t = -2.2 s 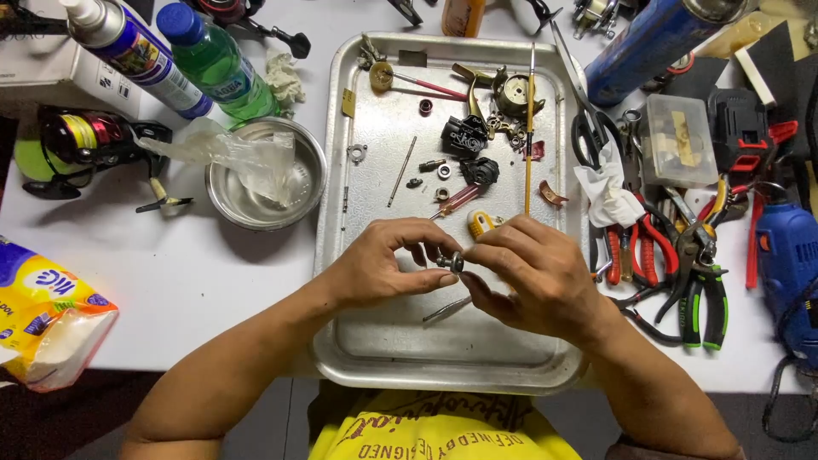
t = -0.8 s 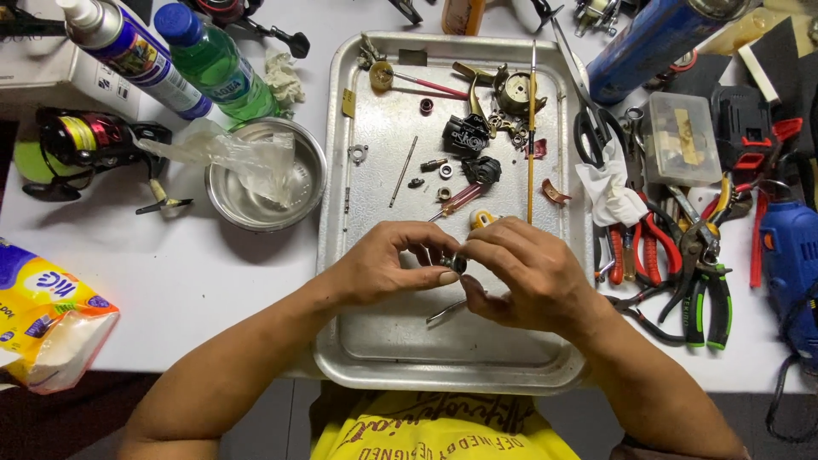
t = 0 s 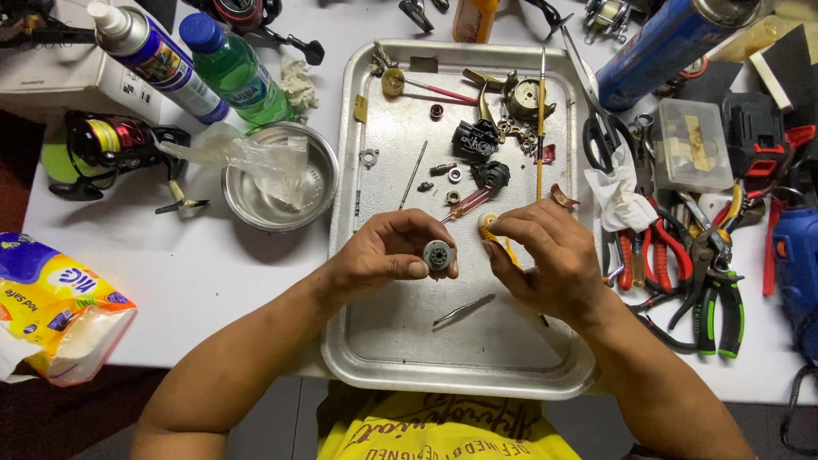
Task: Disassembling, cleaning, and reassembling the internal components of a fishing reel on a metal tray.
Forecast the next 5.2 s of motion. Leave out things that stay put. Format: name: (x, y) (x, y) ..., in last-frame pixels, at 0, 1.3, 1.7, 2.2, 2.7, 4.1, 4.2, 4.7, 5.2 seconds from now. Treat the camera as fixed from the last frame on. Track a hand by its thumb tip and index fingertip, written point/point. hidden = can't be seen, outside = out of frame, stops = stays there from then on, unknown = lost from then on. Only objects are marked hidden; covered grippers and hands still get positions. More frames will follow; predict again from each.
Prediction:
small metal drive gear with shaft: (437, 254) (433, 250) (421, 226) (463, 255) (466, 260) (463, 261) (463, 264) (463, 272) (464, 276)
left hand: (425, 272)/(447, 239) (418, 258)/(449, 236) (409, 238)/(429, 219) (463, 270)/(469, 237) (464, 274)/(473, 248) (461, 274)/(468, 251) (460, 277)/(469, 255) (459, 281)/(471, 267) (457, 283)/(469, 279)
right hand: (485, 239)/(485, 228) (502, 227)/(517, 213) (582, 179)/(606, 170) (476, 261)/(475, 248) (479, 259)/(476, 253) (463, 269)/(465, 247) (466, 271)/(466, 249) (469, 283)/(465, 261) (471, 285)/(464, 263)

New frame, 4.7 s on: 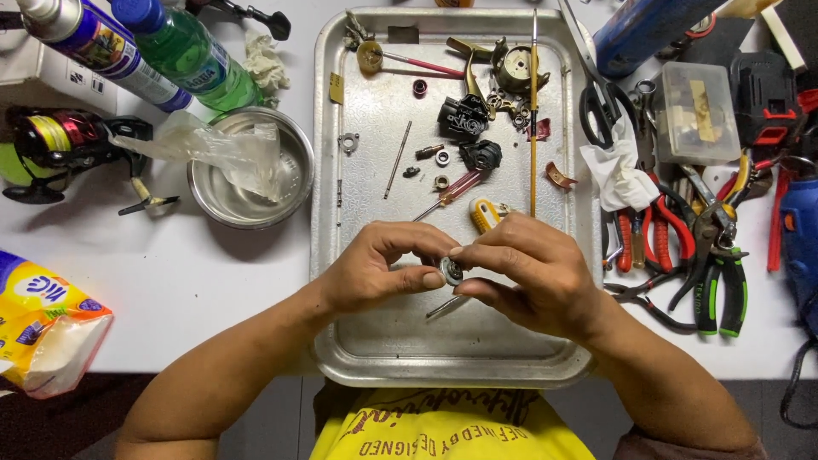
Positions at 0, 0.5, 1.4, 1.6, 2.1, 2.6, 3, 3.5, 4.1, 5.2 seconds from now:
small metal drive gear with shaft: (451, 270) (452, 274) (450, 274) (451, 270) (453, 268) (449, 268) (450, 266) (452, 258) (461, 253) (452, 261)
right hand: (457, 283)/(452, 259) (458, 287)/(451, 261) (455, 285)/(450, 271) (457, 282)/(455, 273) (461, 278)/(458, 273) (453, 276)/(449, 271) (456, 276)/(449, 273) (454, 267)/(443, 251) (470, 267)/(460, 227) (460, 274)/(457, 234)

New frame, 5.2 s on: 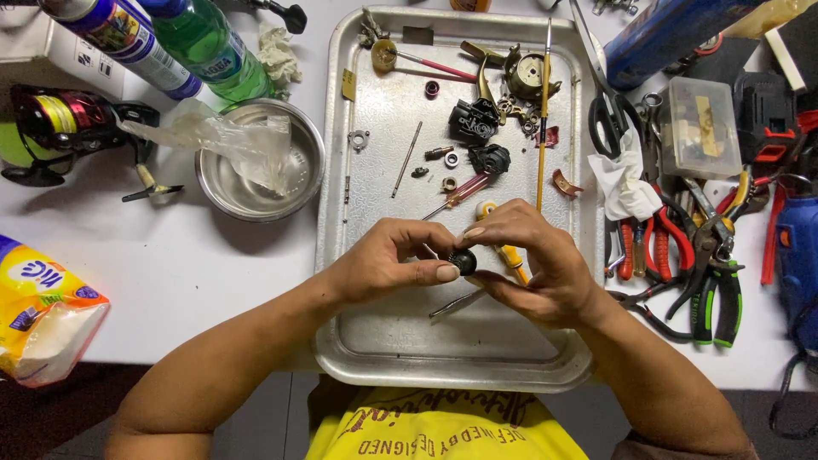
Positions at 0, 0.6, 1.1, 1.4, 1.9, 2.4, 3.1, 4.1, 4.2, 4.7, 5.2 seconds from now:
small metal drive gear with shaft: (463, 262) (452, 252) (450, 244) (454, 246) (458, 254) (454, 247) (440, 208) (443, 218) (440, 214) (433, 206) (424, 199)
white tissue sheet: (625, 184) (625, 184) (625, 184) (625, 184) (625, 184) (625, 184) (618, 176) (612, 172) (605, 178) (622, 192) (660, 189)
left hand: (455, 273)/(465, 259) (454, 272)/(457, 242) (453, 267)/(454, 231) (456, 270)/(461, 232) (463, 275)/(461, 240) (460, 263)/(456, 237) (437, 224)/(436, 206) (440, 234)/(443, 217) (439, 230)/(439, 212) (430, 223)/(428, 203) (422, 215)/(423, 193)
right hand: (471, 275)/(471, 235) (474, 275)/(470, 246) (496, 283)/(487, 249) (508, 288)/(503, 256) (487, 255)/(478, 228) (512, 216)/(516, 182) (612, 173)/(650, 156) (616, 159)/(626, 157) (621, 164)/(618, 153) (589, 191)/(609, 181) (507, 231)/(515, 211)

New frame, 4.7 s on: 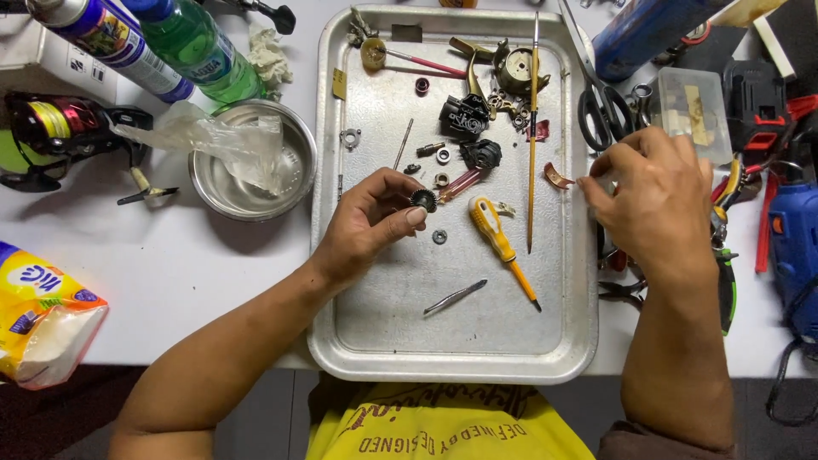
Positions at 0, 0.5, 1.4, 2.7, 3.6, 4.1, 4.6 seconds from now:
small metal drive gear with shaft: (423, 201) (414, 194) (448, 267) (342, 208) (355, 229) (387, 231) (386, 223)
white tissue sheet: (611, 181) (647, 177) (647, 177) (641, 250) (645, 222) stops
metal tweezers: (455, 298) (455, 298) (455, 298) (455, 298) (445, 289) (486, 242) (476, 241)
small stained tissue scrap: (505, 208) (501, 205) (473, 254) (382, 223) (362, 260) (419, 248) (428, 238)
left hand: (421, 217)/(418, 198) (412, 209)/(413, 188) (447, 289)/(455, 259) (326, 225)/(341, 194) (341, 249)/(360, 214) (371, 247)/(391, 220) (366, 237)/(395, 213)
right hand: (580, 182)/(600, 172) (500, 224)/(507, 204) (473, 259)/(470, 224) (651, 251)/(673, 240) (454, 301)/(446, 283) (475, 249)/(475, 218) (479, 242)/(460, 223)

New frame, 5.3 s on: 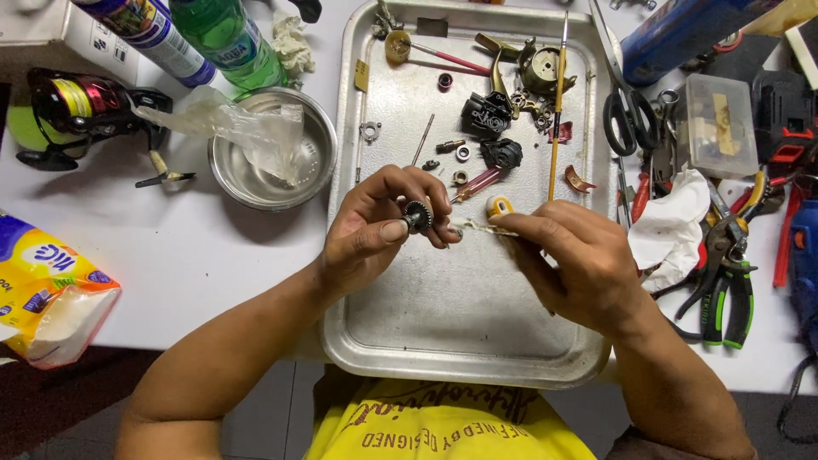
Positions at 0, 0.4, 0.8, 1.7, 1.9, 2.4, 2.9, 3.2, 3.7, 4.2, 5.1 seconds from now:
small metal drive gear with shaft: (417, 216) (432, 235) (437, 238) (434, 231) (439, 238) (449, 248) (442, 234) (441, 235) (441, 232) (448, 215) (459, 236)
metal tweezers: (504, 233) (505, 225) (501, 224) (521, 216) (516, 224) (498, 223) (489, 217) (486, 217) (487, 215) (495, 232) (479, 240)
small stained tissue scrap: (470, 226) (481, 211) (478, 216) (488, 194) (494, 199) (484, 211) (478, 209) (475, 210) (475, 209) (480, 226) (463, 234)
left hand: (400, 232)/(424, 206) (429, 261)/(440, 225) (437, 266)/(447, 230) (429, 254)/(440, 223) (436, 263)/(448, 230) (452, 273)/(455, 238) (440, 257)/(448, 227) (440, 260)/(445, 228) (440, 255)/(445, 224) (455, 239)/(448, 209) (461, 255)/(459, 229)
right hand: (507, 231)/(496, 223) (507, 223)/(495, 213) (506, 225)/(492, 211) (515, 218)/(516, 207) (507, 220)/(508, 212) (501, 222)/(490, 213) (507, 222)/(493, 205) (501, 226)/(488, 207) (502, 224)/(489, 205) (502, 234)/(501, 226) (489, 240)/(479, 245)

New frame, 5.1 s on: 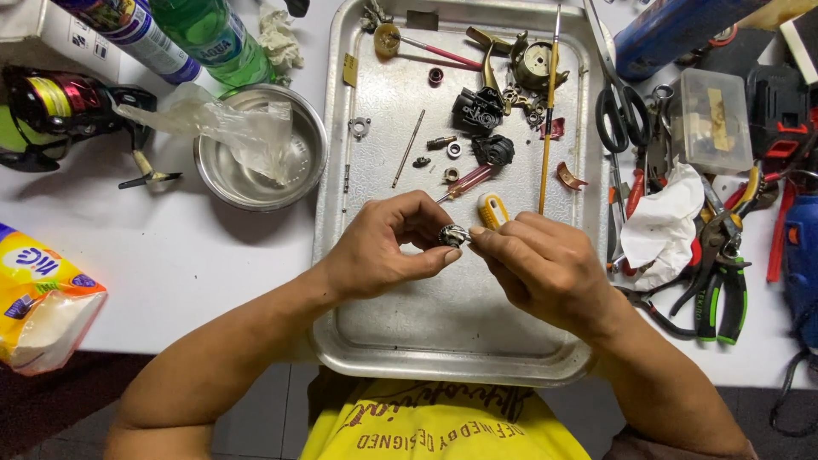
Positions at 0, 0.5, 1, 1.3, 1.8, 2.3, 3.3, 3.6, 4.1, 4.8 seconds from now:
metal tweezers: (473, 240) (472, 238) (471, 236) (473, 235) (469, 236) (500, 235) (474, 236) (473, 238) (475, 237) (463, 241)
small stained tissue scrap: (456, 234) (459, 231) (457, 229) (460, 228) (456, 230) (480, 233) (460, 230) (456, 231) stops
left hand: (454, 256)/(453, 228) (455, 258)/(458, 220) (455, 251)/(455, 213) (454, 249)/(454, 208) (453, 253)/(452, 220) (455, 260)/(459, 226) (456, 257)/(455, 233) (454, 261)/(456, 232) (455, 258)/(454, 217) (455, 257)/(451, 230)
right hand: (482, 240)/(473, 245) (484, 237)/(476, 240) (481, 238)/(476, 242) (482, 239)/(477, 241) (480, 237)/(471, 242) (501, 237)/(496, 231) (481, 232)/(475, 234) (479, 232)/(473, 234) (482, 236)/(477, 236) (477, 242)/(470, 249)

